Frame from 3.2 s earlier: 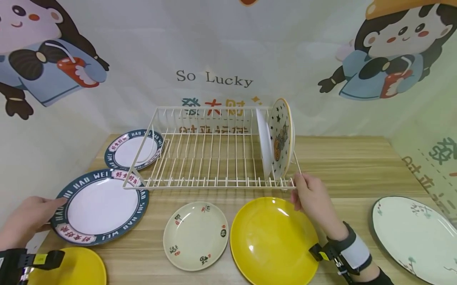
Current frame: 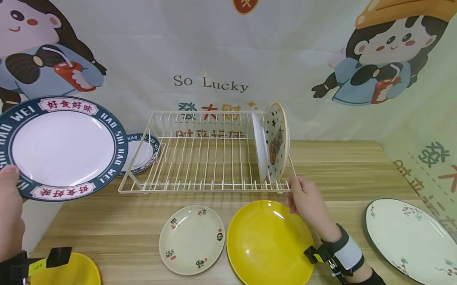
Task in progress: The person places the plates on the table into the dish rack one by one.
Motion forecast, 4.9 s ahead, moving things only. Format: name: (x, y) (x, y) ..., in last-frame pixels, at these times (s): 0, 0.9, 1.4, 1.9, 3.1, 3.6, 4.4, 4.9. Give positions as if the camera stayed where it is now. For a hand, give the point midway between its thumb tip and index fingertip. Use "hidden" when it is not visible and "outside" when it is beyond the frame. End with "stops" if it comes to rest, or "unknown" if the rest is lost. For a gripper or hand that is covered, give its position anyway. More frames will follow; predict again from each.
large white plate with teal lettered rim: (61, 149) (148, 127) (167, 123) (194, 128) (245, 153) (248, 155) (249, 159) (250, 160)
left hand: (18, 165) (111, 136) (132, 132) (153, 136) (195, 149) (198, 151) (202, 153) (203, 152)
right hand: (279, 182) (280, 179) (296, 168) (312, 141) (265, 158) stops

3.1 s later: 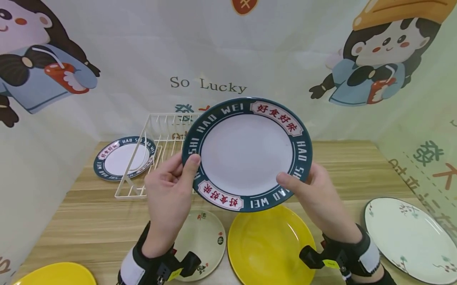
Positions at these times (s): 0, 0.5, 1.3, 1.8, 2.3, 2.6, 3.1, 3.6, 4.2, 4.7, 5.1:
large white plate with teal lettered rim: (247, 154) (249, 157) (250, 161) (251, 162) (252, 163) (255, 162) (255, 164) (276, 153) (284, 150) (280, 127) (253, 130)
left hand: (195, 152) (199, 153) (202, 155) (203, 155) (201, 154) (169, 147) (148, 159) (160, 161) (132, 164) (132, 172) (133, 173)
right hand: (267, 160) (265, 159) (266, 161) (267, 161) (268, 161) (271, 160) (271, 161) (287, 153) (294, 148) (290, 126) (261, 121)

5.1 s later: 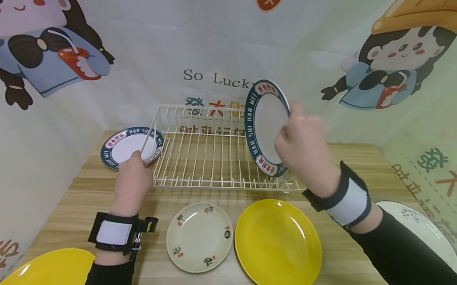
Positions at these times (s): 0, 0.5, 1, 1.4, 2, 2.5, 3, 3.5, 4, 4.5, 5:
large white plate with teal lettered rim: (268, 128) (259, 136) (269, 141) (269, 142) (270, 145) (269, 145) (267, 147) (266, 147) (264, 146) (261, 147) (260, 147)
right hand: (277, 119) (258, 126) (264, 128) (267, 129) (264, 130) (262, 129) (260, 132) (261, 133) (266, 124) (256, 124) (247, 131)

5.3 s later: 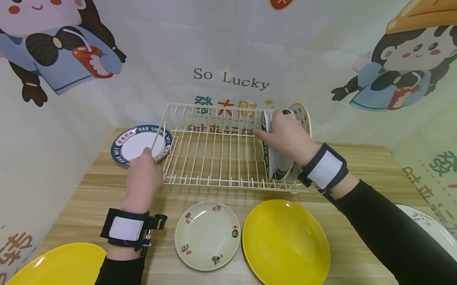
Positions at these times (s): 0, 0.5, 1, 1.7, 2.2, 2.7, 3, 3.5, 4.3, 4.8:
left hand: (153, 160) (153, 160) (152, 159) (152, 159) (151, 159) (141, 182) (141, 186) (142, 190) (118, 210) (118, 214)
right hand: (256, 131) (260, 123) (294, 133) (295, 176) stops

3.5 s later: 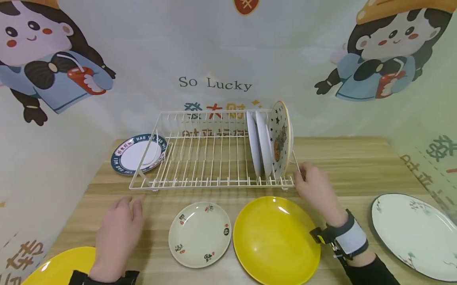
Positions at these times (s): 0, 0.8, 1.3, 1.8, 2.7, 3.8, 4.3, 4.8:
yellow plate: (66, 273) (66, 273) (66, 273) (53, 278) (62, 269) (99, 227) (94, 221) (89, 215)
left hand: (136, 195) (117, 215) (117, 219) (84, 230) (115, 225) (144, 218) unknown

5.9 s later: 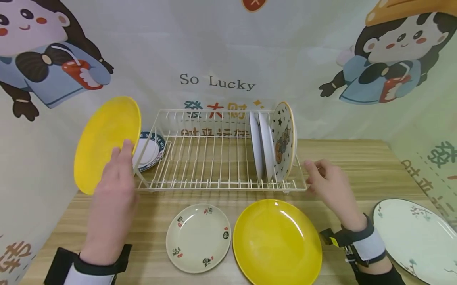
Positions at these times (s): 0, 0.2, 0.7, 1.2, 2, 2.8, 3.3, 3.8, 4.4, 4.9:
yellow plate: (107, 145) (127, 132) (173, 122) (209, 133) (256, 163) (260, 169) (261, 170) (262, 171) (271, 169) (294, 156)
left hand: (128, 158) (141, 150) (182, 151) (216, 175) (252, 208) (253, 209) (253, 209) (253, 210) (246, 205) (208, 175)
right hand: (295, 164) (301, 161) (313, 153) (314, 151) (291, 168) (284, 167) (285, 167) (286, 169) (294, 165) (313, 157)

